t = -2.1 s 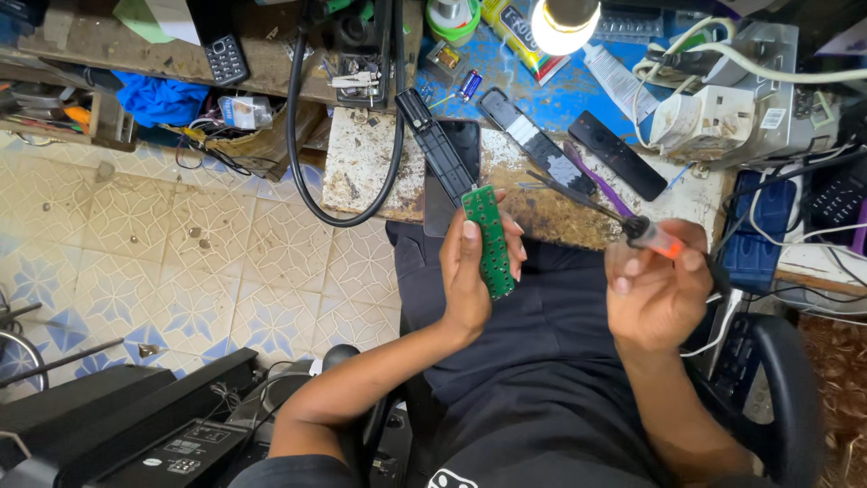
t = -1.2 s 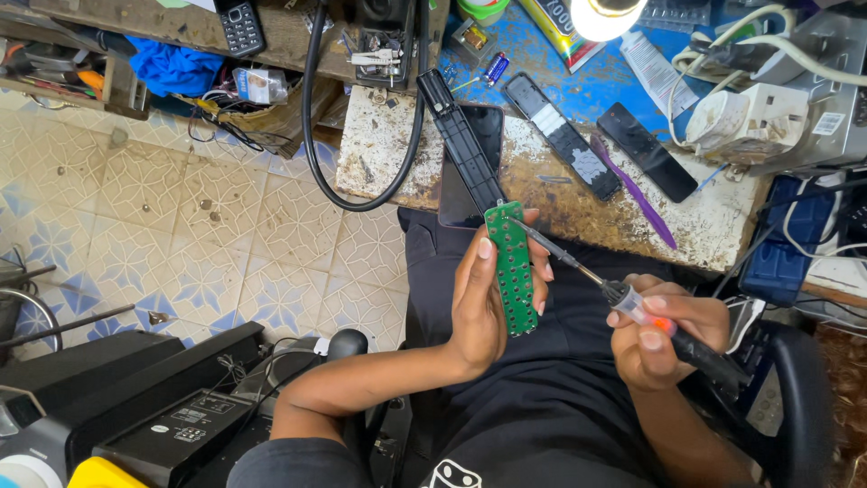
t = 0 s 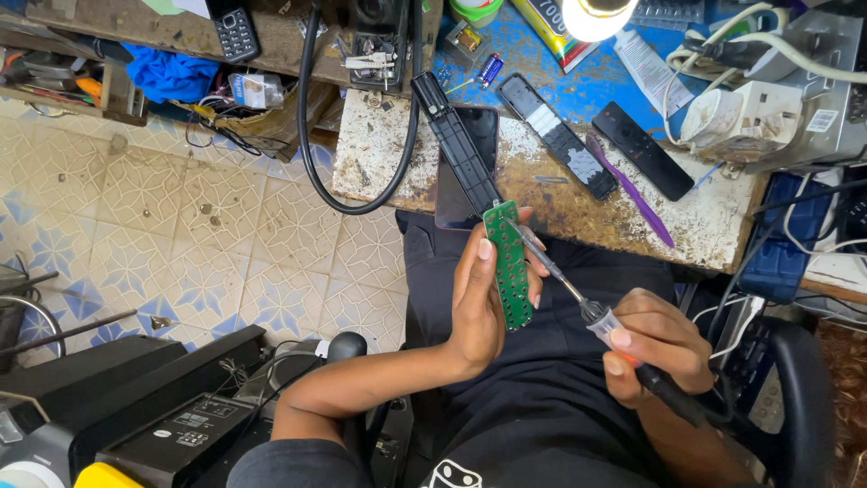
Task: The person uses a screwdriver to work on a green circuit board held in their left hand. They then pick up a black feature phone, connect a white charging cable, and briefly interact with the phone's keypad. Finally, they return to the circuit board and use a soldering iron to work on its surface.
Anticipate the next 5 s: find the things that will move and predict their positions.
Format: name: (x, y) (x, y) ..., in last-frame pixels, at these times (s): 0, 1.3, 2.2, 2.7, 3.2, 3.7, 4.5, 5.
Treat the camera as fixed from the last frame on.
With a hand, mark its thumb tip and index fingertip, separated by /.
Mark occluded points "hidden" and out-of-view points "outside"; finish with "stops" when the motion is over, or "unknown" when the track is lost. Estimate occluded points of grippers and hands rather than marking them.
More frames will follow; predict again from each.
green circuit board: (509, 264) (541, 234) (535, 231) (534, 230) (535, 229) stops
soldering iron with orange light: (596, 316) (653, 347) (625, 352) (620, 355) (623, 355) (620, 356) (632, 352) (865, 335)
left hand: (486, 242)/(528, 212) (518, 266)/(516, 225) (517, 272)/(506, 237) (515, 271)/(507, 236) (516, 271)/(508, 236) (515, 269)/(510, 236) (521, 269)/(510, 234) (522, 263)/(516, 228)
right hand: (612, 354)/(619, 336) (663, 367)/(697, 366) (640, 383)/(670, 365) (633, 389)/(666, 374) (638, 390)/(665, 374) (636, 392)/(662, 375) (647, 385)/(678, 372) (830, 316)/outside

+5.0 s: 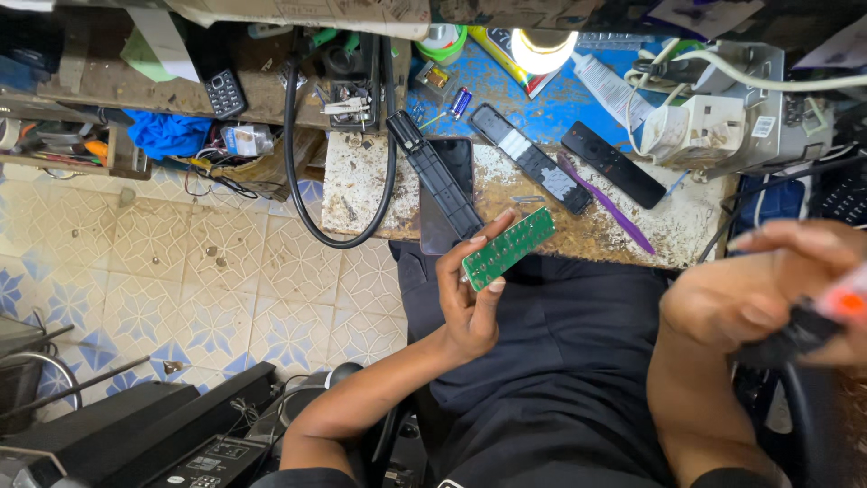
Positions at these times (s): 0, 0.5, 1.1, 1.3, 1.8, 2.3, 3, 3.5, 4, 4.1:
soldering iron with orange light: (813, 323) (683, 258) (537, 102) (531, 83) (523, 76) (522, 75) (521, 75) (522, 74) (532, 89) (539, 112)
left hand: (495, 280)/(486, 247) (485, 274)/(479, 236) (475, 266)/(467, 225) (474, 269)/(468, 228) (477, 269)/(471, 229) (477, 269)/(471, 229) (477, 268)/(473, 229) (480, 269)/(473, 228) stops
right hand: (780, 307)/(848, 303) (690, 315)/(706, 293) (560, 124)/(552, 95) (548, 106)/(543, 74) (538, 100)/(532, 73) (538, 100)/(529, 77) (535, 103)/(526, 75) (536, 103)/(529, 76) (550, 119)/(543, 83) (568, 143)/(558, 102)

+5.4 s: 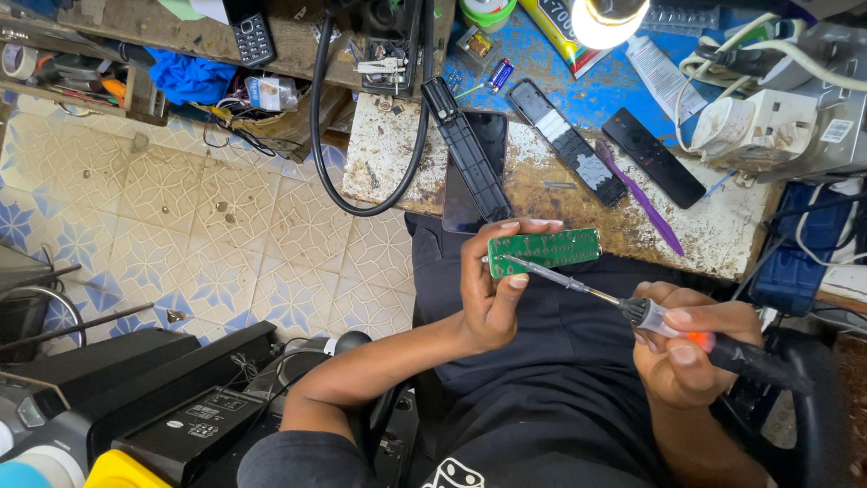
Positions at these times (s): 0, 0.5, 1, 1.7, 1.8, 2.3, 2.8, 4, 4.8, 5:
right hand: (674, 342)/(680, 324) (675, 345)/(674, 324) (673, 350)/(674, 333) (679, 352)/(675, 336) (681, 352)/(675, 336) (681, 353)/(674, 338) (697, 353)/(692, 336) (681, 351)/(678, 338) stops

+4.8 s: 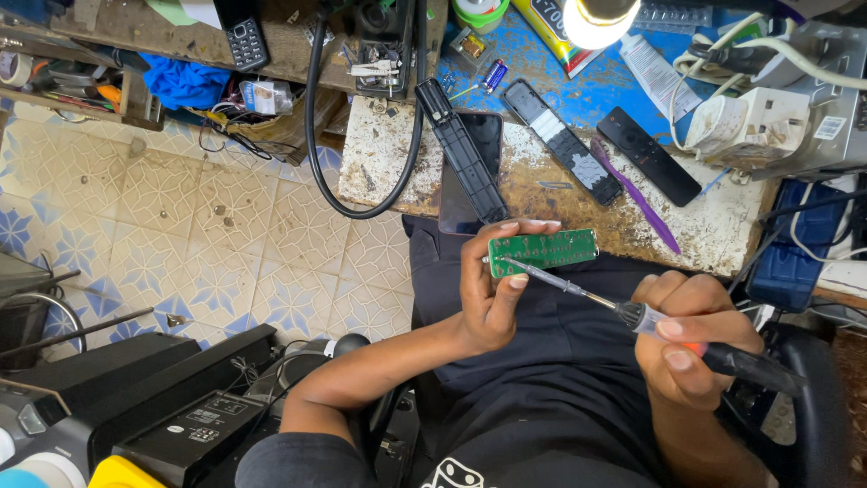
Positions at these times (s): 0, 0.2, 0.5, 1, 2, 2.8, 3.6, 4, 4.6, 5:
green circuit board: (542, 252) (542, 252) (542, 252) (544, 253) (543, 254) (537, 255) (517, 251) stops
soldering iron with orange light: (634, 316) (634, 316) (634, 316) (646, 312) (636, 310) (692, 279) (673, 292) (633, 303) (624, 306) (624, 306)
left hand: (515, 273)/(515, 234) (514, 274)/(514, 233) (515, 276)/(515, 234) (514, 274)/(514, 235) (514, 275)/(516, 235) (519, 270)/(528, 222) (500, 250)/(511, 207) stops
right hand: (675, 350)/(672, 335) (676, 352)/(672, 334) (675, 350)/(672, 335) (688, 345)/(686, 329) (677, 346)/(672, 327) (725, 311)/(737, 300) (713, 340)/(711, 311) (661, 335)/(662, 324) (651, 341)/(649, 327) (653, 343)/(650, 329)

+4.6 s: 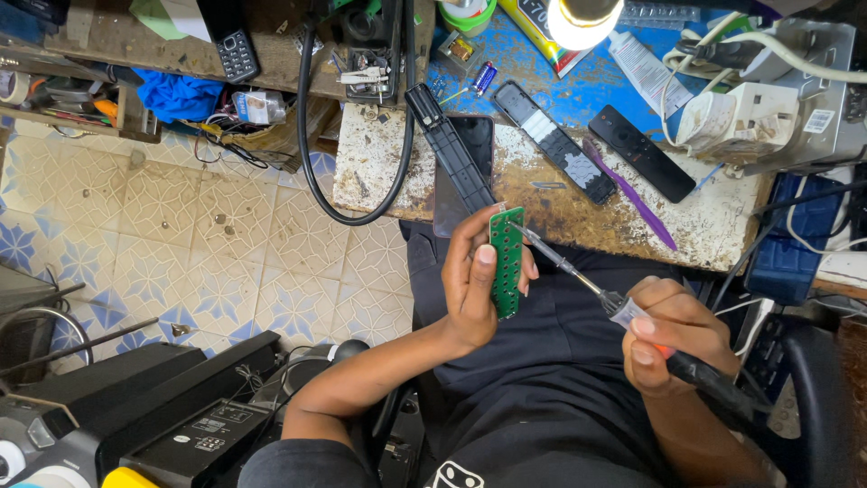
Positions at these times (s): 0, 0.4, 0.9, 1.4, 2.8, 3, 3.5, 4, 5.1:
soldering iron with orange light: (616, 306) (617, 306) (616, 308) (619, 308) (663, 293) (650, 294) (628, 289) (621, 292) (636, 290)
left hand: (486, 251)/(498, 211) (486, 250)/(498, 210) (486, 251)/(500, 213) (487, 249)/(497, 215) (495, 238)/(492, 210) (490, 233)/(497, 207) stops
right hand: (645, 340)/(643, 327) (646, 342)/(643, 328) (641, 343)/(638, 331) (647, 344)/(643, 331) (693, 326)/(704, 313) (685, 329)/(689, 315) (654, 322)/(654, 310) (645, 326)/(646, 311) (661, 326)/(669, 312)

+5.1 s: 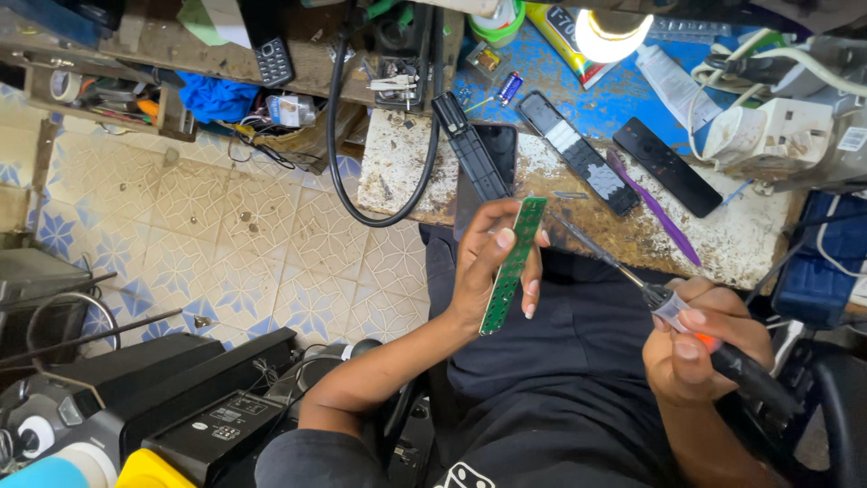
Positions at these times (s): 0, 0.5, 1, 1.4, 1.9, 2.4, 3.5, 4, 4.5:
green circuit board: (513, 264) (510, 261) (514, 261) (515, 260) (517, 262) (516, 264) (537, 279) (543, 278) (548, 281)
soldering iron with orange light: (660, 300) (651, 296) (645, 294) (643, 294) (629, 294) (659, 300) hidden hidden hidden
left hand: (510, 235)/(522, 210) (506, 229)/(512, 210) (505, 228)/(515, 211) (506, 229)/(516, 209) (509, 232)/(517, 210) (510, 232)/(518, 211) (533, 243)/(545, 222) (533, 242)/(552, 218) (537, 244)/(565, 236)
right hand: (685, 337)/(694, 324) (677, 330)/(684, 319) (672, 328)/(676, 316) (667, 328)/(670, 314) (649, 328)/(653, 313) (680, 339)/(686, 325) unknown

